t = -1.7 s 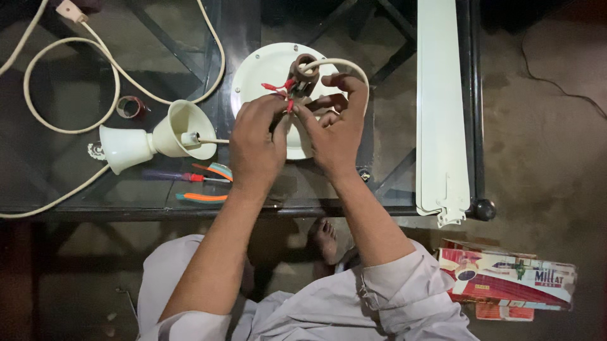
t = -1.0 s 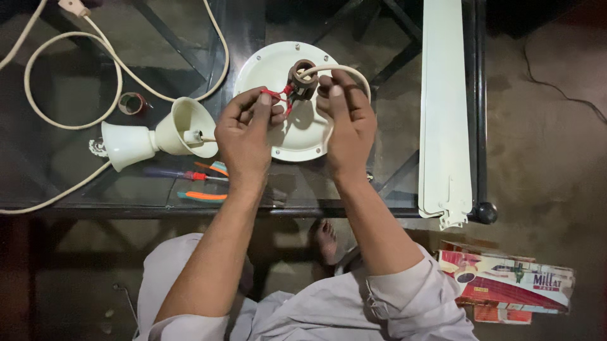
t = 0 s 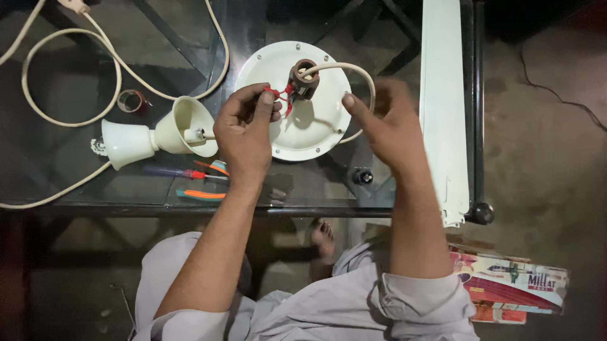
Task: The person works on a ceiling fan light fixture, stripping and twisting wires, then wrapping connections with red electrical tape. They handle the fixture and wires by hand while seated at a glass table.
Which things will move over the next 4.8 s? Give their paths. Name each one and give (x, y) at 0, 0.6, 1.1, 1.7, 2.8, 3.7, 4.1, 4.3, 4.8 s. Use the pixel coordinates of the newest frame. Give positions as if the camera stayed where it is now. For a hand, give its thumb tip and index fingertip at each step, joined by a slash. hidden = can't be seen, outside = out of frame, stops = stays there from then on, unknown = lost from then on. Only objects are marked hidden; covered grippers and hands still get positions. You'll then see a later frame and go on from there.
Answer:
white power cable: (358, 69) (356, 65) (345, 74) (350, 77) (348, 84) (349, 85) (352, 86) stops
left hand: (267, 94)/(267, 87) (271, 95)/(269, 87) (277, 103)/(280, 85) (288, 95)/(286, 87) (286, 89)/(275, 85) (284, 85)/(283, 80) (278, 90)/(281, 79) (282, 92)/(282, 83) (285, 93)/(284, 67)
right hand: (347, 101)/(371, 89) (359, 96)/(364, 77) (329, 72)/(327, 63) (327, 71)/(325, 61) (324, 77)/(324, 68) (321, 81)/(324, 68) stops

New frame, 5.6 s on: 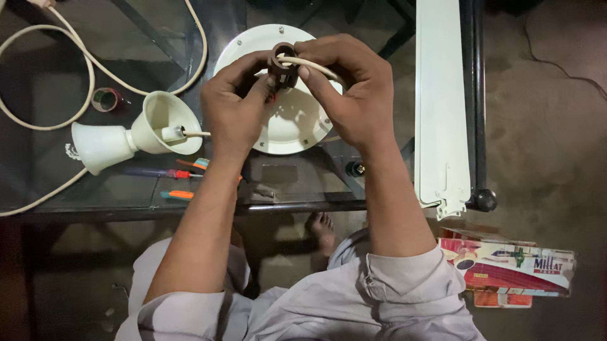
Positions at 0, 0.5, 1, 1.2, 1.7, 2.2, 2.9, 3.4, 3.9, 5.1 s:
white power cable: (330, 73) (328, 67) (345, 55) stops
red-taped wire ends: (271, 95) (271, 97) (274, 98) (276, 98) (280, 99) (288, 92) (282, 85) (280, 85) stops
left hand: (268, 75)/(271, 50) (275, 79)/(275, 54) (275, 80)/(276, 54) (276, 80)/(276, 53) (276, 81)/(277, 55) (277, 84)/(276, 54) (280, 96)/(279, 52) (277, 93)/(274, 53) (277, 89)/(273, 55) (270, 92)/(269, 53)
right hand: (304, 72)/(305, 59) (317, 96)/(334, 63) (282, 113)/(285, 96) (280, 110)/(289, 92) (286, 106)/(299, 91) (294, 95)/(306, 84) (292, 94)/(304, 86) (291, 94)/(302, 83) (295, 89)/(302, 83) (295, 93)/(298, 72)

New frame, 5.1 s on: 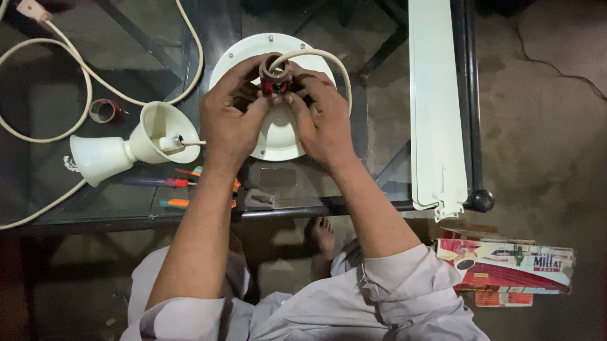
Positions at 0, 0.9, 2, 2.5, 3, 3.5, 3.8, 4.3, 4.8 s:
right hand: (291, 98)/(293, 77) (292, 95)/(295, 72) (286, 89)/(291, 70) (287, 90)/(289, 66) (290, 91)/(294, 67) (290, 91)/(290, 61) (290, 93)/(290, 62) (290, 91)/(294, 58) (294, 94)/(303, 65)

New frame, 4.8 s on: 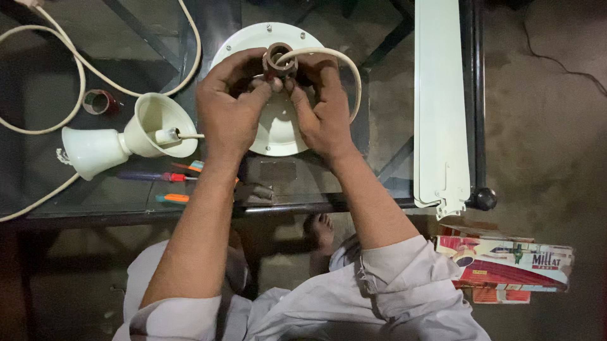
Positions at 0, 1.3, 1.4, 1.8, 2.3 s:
right hand: (295, 89)/(305, 60) (294, 87)/(303, 60) (294, 89)/(304, 60) (292, 92)/(301, 61) (289, 93)/(295, 68)

